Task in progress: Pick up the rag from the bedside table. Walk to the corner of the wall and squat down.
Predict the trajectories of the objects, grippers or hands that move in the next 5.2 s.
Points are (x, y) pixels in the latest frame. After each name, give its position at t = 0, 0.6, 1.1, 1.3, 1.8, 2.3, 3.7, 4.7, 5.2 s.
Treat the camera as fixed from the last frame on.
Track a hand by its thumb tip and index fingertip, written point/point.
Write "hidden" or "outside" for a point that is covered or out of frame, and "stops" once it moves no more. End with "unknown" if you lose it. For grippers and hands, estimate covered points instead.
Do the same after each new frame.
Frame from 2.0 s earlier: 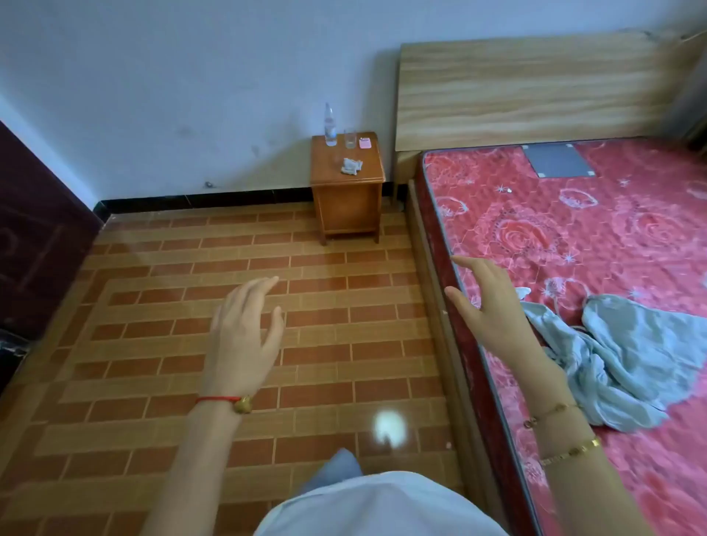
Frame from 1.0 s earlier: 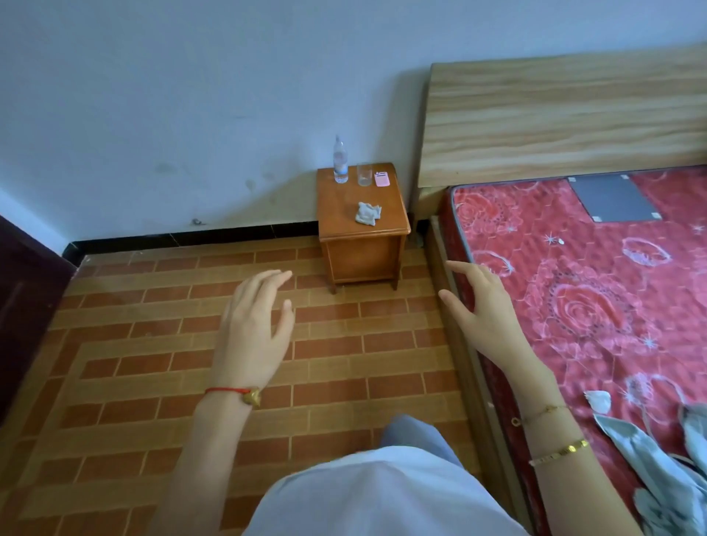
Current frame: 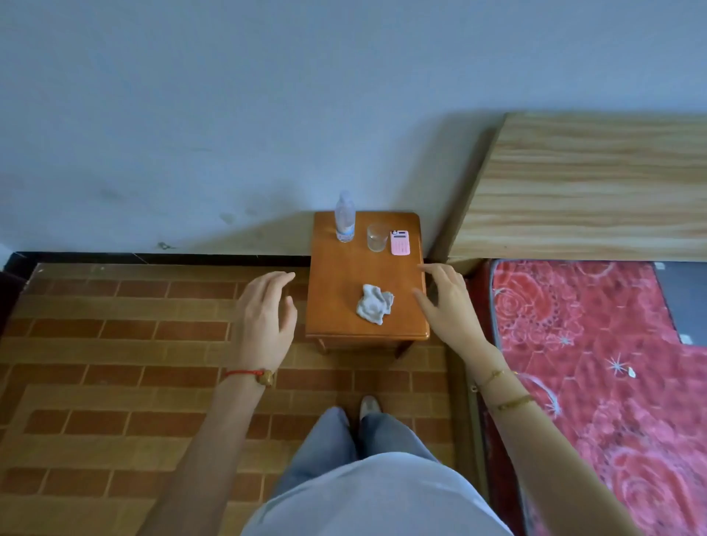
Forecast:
light gray rag: (374, 304) (374, 304) (367, 300) (363, 294) (352, 280) (289, 314) outside hidden hidden
left hand: (284, 300)/(288, 278) (309, 310)/(310, 300) (313, 327)/(313, 319) (308, 321)/(308, 314) (253, 329)/(256, 321) (186, 423)/(188, 408) outside unknown
right hand: (415, 290)/(419, 268) (369, 304)/(372, 288) (373, 308)/(369, 295) (368, 300)/(365, 287) (359, 288)/(356, 268) (296, 321)/(290, 299) outside unknown

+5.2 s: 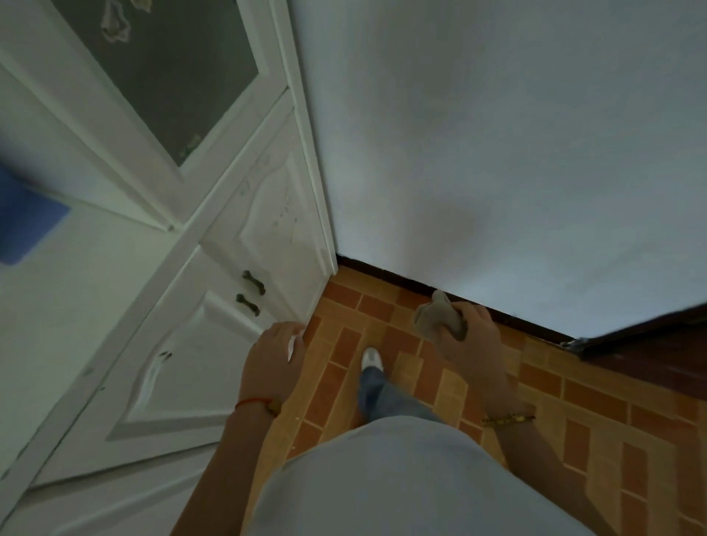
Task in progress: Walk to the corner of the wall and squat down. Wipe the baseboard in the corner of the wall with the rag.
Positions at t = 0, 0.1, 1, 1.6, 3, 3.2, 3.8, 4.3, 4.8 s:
light gray rag: (440, 316) (432, 293) (380, 256) (363, 281) (342, 276) (358, 281) (355, 274) (360, 269) (353, 267)
left hand: (300, 337)/(304, 329) (300, 307)/(306, 300) (330, 256)/(334, 253) (333, 298)/(334, 293) (334, 304)/(333, 293) stops
right hand: (436, 328)/(445, 314) (430, 302)/(440, 289) (382, 259)/(386, 254) (364, 282)/(367, 275) (343, 278)/(344, 273) (360, 282)/(361, 278) (358, 273)/(361, 269) (364, 271)/(364, 266) (353, 268)/(359, 270)

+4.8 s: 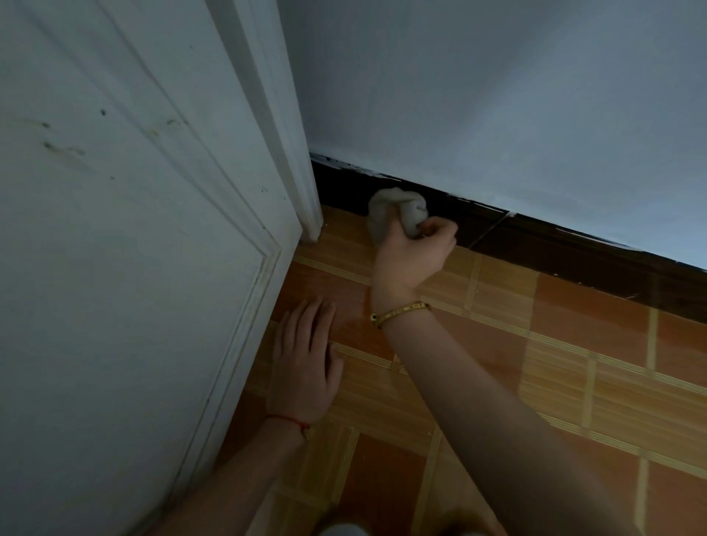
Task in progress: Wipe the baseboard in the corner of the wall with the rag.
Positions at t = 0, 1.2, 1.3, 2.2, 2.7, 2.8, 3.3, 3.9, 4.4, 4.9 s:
light gray rag: (397, 213) (406, 222) (421, 227) (345, 187) (414, 217) (374, 212) (445, 233) (404, 216) (428, 225) (385, 212)
right hand: (394, 215)/(422, 221) (407, 238)/(429, 229) (422, 238)/(445, 232) (353, 205)/(368, 199) (416, 230)/(437, 225) (379, 231)/(396, 222) (450, 237)/(474, 236) (410, 214)/(427, 209) (435, 226)/(454, 223) (395, 215)/(409, 217)

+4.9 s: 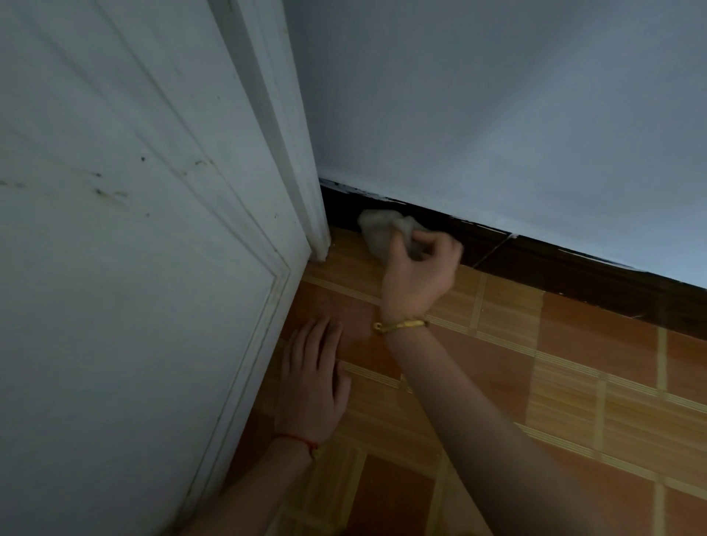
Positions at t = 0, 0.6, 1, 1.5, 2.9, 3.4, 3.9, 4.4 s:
light gray rag: (390, 233) (404, 231) (445, 252) (511, 267) (456, 260) (420, 269) (404, 268) (352, 251)
left hand: (340, 364)/(336, 324) (341, 363)/(336, 324) (339, 363)/(335, 323) (338, 363)/(335, 325) (370, 337)/(367, 303) (371, 337)/(367, 302) (370, 336)/(367, 302) (371, 334)/(360, 306)
right hand: (400, 236)/(413, 238) (417, 232)/(430, 236) (446, 255)/(463, 260) (528, 256)/(543, 264) (462, 261)/(479, 263) (413, 273)/(428, 259) (400, 268)/(412, 256) (354, 259)/(360, 242)

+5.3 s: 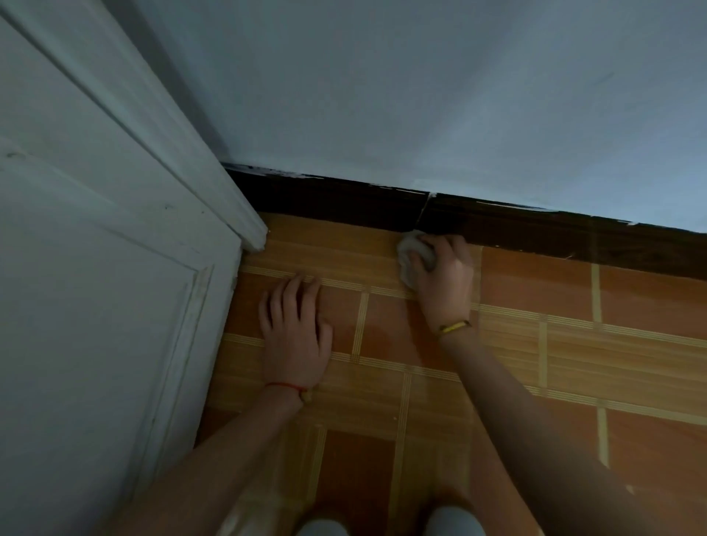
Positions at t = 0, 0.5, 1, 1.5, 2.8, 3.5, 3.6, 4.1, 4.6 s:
light gray rag: (415, 256) (396, 231) (449, 233) (463, 228) (409, 247) (425, 221) (449, 226) (444, 230) (478, 231)
left hand: (318, 315)/(312, 282) (356, 310)/(350, 277) (360, 313)/(355, 276) stops
right hand: (415, 256)/(424, 242) (401, 225)/(413, 214) (457, 231)/(471, 228) (475, 224)/(491, 222) (413, 254)/(425, 238) (434, 217)/(448, 208) (461, 224)/(475, 215) (454, 229)/(466, 221) (487, 234)/(502, 226)

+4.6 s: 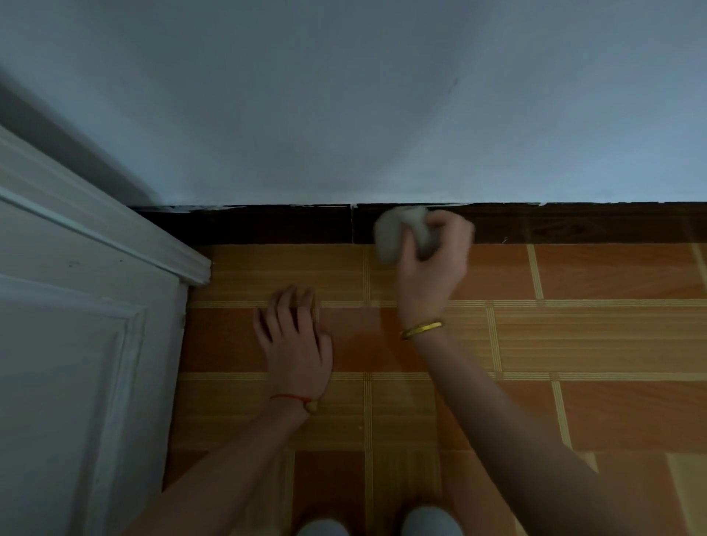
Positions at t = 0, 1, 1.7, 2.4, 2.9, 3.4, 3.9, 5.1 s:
light gray rag: (403, 232) (416, 261) (418, 263) (443, 234) (417, 237) (346, 241) (401, 240) (464, 262)
left hand: (315, 329)/(305, 295) (315, 326)/(305, 295) (315, 327)/(306, 295) (316, 328)/(305, 296) (315, 330)/(305, 295) (315, 329)/(306, 295) (316, 328)/(305, 294) (389, 324)/(383, 293)
right hand: (413, 233)/(424, 224) (429, 267)/(433, 248) (431, 267)/(436, 249) (458, 229)/(472, 223) (436, 235)/(446, 225) (359, 241)/(361, 228) (414, 241)/(422, 229) (479, 266)/(484, 249)

